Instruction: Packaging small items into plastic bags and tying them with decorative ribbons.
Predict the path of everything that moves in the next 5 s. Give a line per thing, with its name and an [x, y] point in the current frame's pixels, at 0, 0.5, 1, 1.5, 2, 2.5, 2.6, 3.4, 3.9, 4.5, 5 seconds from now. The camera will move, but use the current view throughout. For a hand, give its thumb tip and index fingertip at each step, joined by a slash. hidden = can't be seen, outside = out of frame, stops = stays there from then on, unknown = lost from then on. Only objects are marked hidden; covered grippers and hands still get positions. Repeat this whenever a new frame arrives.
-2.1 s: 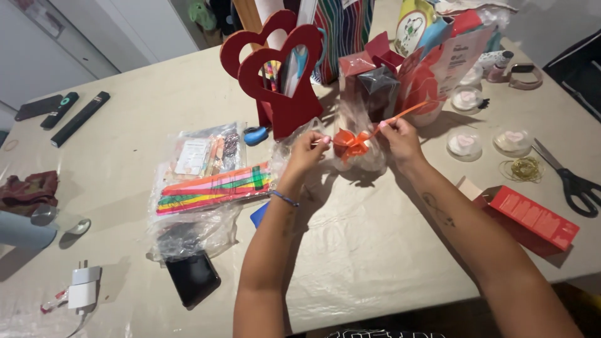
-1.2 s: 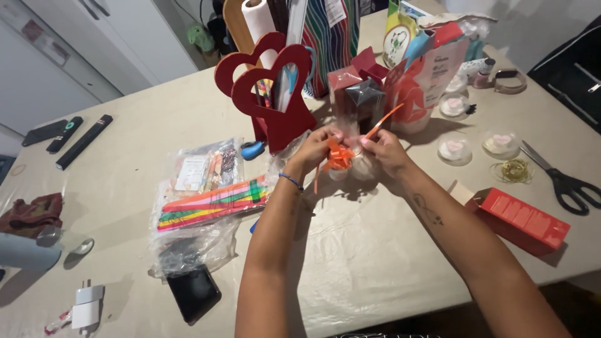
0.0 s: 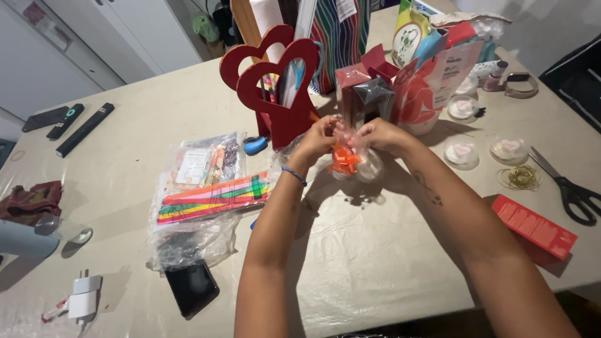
orange ribbon bow: [345, 159] [346, 160] [345, 159] [347, 159] [350, 159] [350, 159] [351, 158] [349, 145] stops
left hand: [347, 137]/[344, 125] [350, 144]/[352, 139] [348, 137]/[352, 130] [350, 136]/[349, 131] [354, 137]/[353, 132] [349, 136]/[346, 132] [349, 136]/[346, 132] [310, 149]/[307, 140] [317, 163]/[317, 147] [364, 137]/[357, 135] [356, 140]/[353, 130]
right hand: [350, 146]/[351, 142] [350, 149]/[350, 143] [353, 149]/[357, 133] [350, 147]/[358, 132] [351, 146]/[353, 140] [367, 132]/[367, 138] [371, 129]/[372, 137] [428, 108]/[421, 120] [391, 137]/[403, 132] [346, 126]/[343, 120] [353, 123]/[349, 118]

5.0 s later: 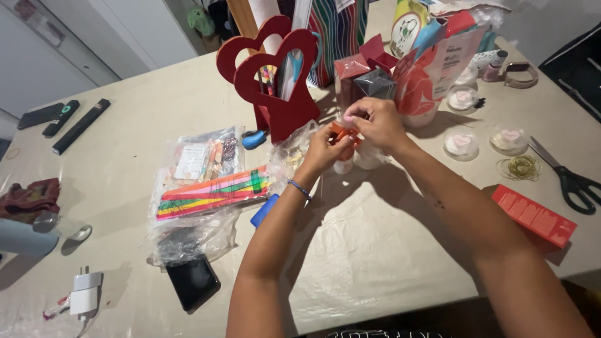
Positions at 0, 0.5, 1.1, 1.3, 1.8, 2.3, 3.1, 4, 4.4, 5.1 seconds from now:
left hand: [351, 136]/[348, 126] [351, 128]/[345, 111] [338, 118]/[340, 118] [335, 124]/[338, 122] [340, 128]/[338, 121] [338, 130]/[335, 123] [315, 151]/[316, 152] [361, 164]/[357, 168] [360, 171]/[355, 173] [347, 168]/[340, 167]
right hand: [347, 119]/[343, 114] [355, 145]/[352, 117] [336, 135]/[337, 109] [336, 139]/[334, 115] [338, 150]/[340, 132] [352, 132]/[347, 127] [359, 126]/[360, 126] [345, 186]/[345, 186] [359, 173]/[347, 162] [354, 171]/[351, 162]

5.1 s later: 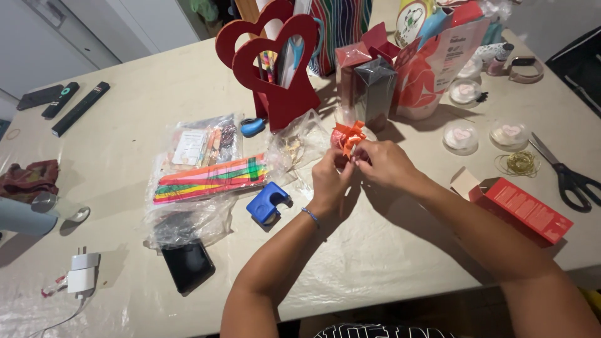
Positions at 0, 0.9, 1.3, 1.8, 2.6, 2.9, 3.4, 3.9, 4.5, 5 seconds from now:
left hand: [353, 160]/[346, 158] [356, 160]/[354, 155] [360, 158]/[357, 157] [339, 151]/[338, 150] [335, 178]/[330, 172] [306, 119]/[309, 121] [355, 118]/[355, 112] [348, 143]/[338, 96] [354, 145]/[350, 120] [342, 141]/[343, 122]
right hand: [360, 163]/[357, 154] [353, 155]/[353, 153] [358, 153]/[361, 148] [386, 125]/[388, 125] [403, 79]/[407, 79] [507, 39]/[539, 35] [365, 114]/[360, 103] [344, 121]/[338, 109] [362, 129]/[357, 105] [362, 168]/[357, 127]

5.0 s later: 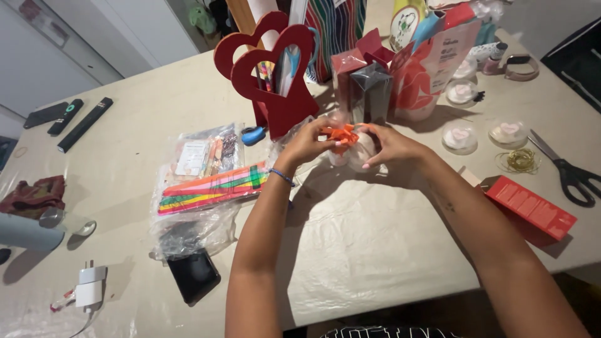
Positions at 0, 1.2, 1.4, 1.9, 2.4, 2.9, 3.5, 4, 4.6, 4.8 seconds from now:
clear gift bag with small toiletries: [354, 148] [359, 148] [358, 149] [358, 151] [360, 151] [360, 148] [358, 151] [367, 145] stops
orange ribbon bow: [342, 136] [352, 137] [352, 139] [355, 139] [355, 142] [352, 137] [343, 140] [351, 127] stops
left hand: [342, 147]/[343, 128] [360, 136]/[355, 113] [356, 134]/[349, 123] [357, 130]/[356, 124] [350, 132]/[351, 131] [356, 138]/[355, 107] [344, 159]/[331, 138] [342, 136]/[341, 121] [344, 124]/[343, 120] [347, 122]/[343, 120]
right hand: [364, 172]/[356, 132] [364, 122]/[367, 120] [365, 121]/[368, 124] [363, 119]/[370, 122] [546, 51]/[532, 56] [441, 76]/[443, 70] [342, 147]/[331, 120] [349, 119]/[347, 103] stops

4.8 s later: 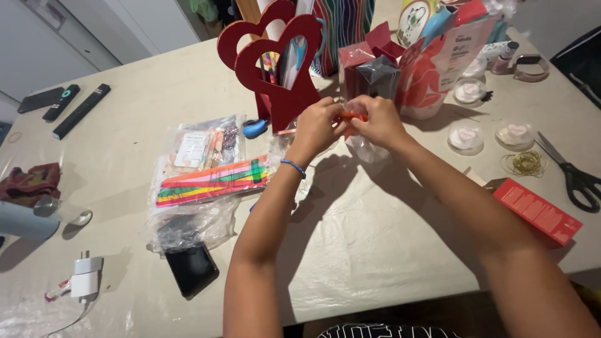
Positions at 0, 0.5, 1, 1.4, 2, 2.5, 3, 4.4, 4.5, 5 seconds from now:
left hand: [348, 121]/[344, 118] [286, 116]/[286, 116] [291, 112]/[291, 101] [337, 125]/[339, 113] [329, 119]/[329, 116] [241, 117]/[235, 113] [333, 116]/[333, 103] [344, 86]/[347, 81] [331, 102]/[343, 94] [352, 150]/[358, 123]
right hand: [351, 121]/[350, 105] [350, 124]/[347, 111] [352, 125]/[349, 97] [366, 126]/[365, 101] [352, 120]/[347, 95] [349, 128]/[351, 89] [377, 126]/[382, 103] unknown

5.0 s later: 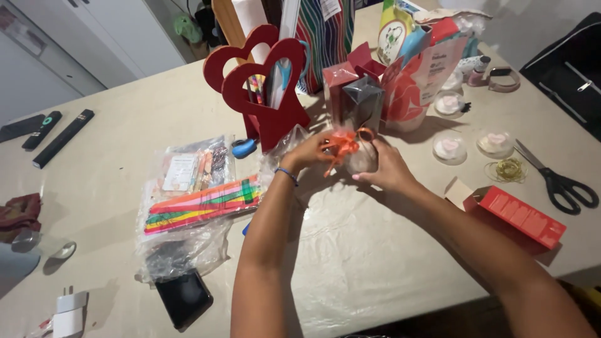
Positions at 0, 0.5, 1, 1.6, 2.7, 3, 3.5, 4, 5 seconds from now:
clear gift bag with small toiletries: [355, 157] [355, 157] [355, 151] [357, 155] [351, 146] [358, 144] [358, 144] [283, 124] [294, 141]
orange ribbon bow: [344, 144] [346, 145] [341, 141] [348, 149] [339, 132] [348, 133] [345, 133] [259, 116] [282, 132]
clear plastic bag with gold items: [282, 153] [282, 153] [282, 153] [282, 153] [282, 153] [282, 153] [282, 153] [288, 174] [347, 182]
left hand: [342, 164]/[345, 137] [346, 172]/[346, 144] [348, 162]/[342, 138] [349, 171]/[346, 139] [351, 158]/[338, 132] [356, 160]/[344, 131] [355, 163]/[348, 137] [289, 141]/[275, 118] [285, 156]/[280, 135]
right hand: [353, 179]/[369, 140] [365, 176]/[366, 133] [364, 176]/[364, 133] [360, 176]/[362, 146] [364, 152]/[361, 147] [368, 152]/[367, 146] [355, 159]/[367, 136] [320, 194]/[323, 160] [377, 174]/[377, 145]

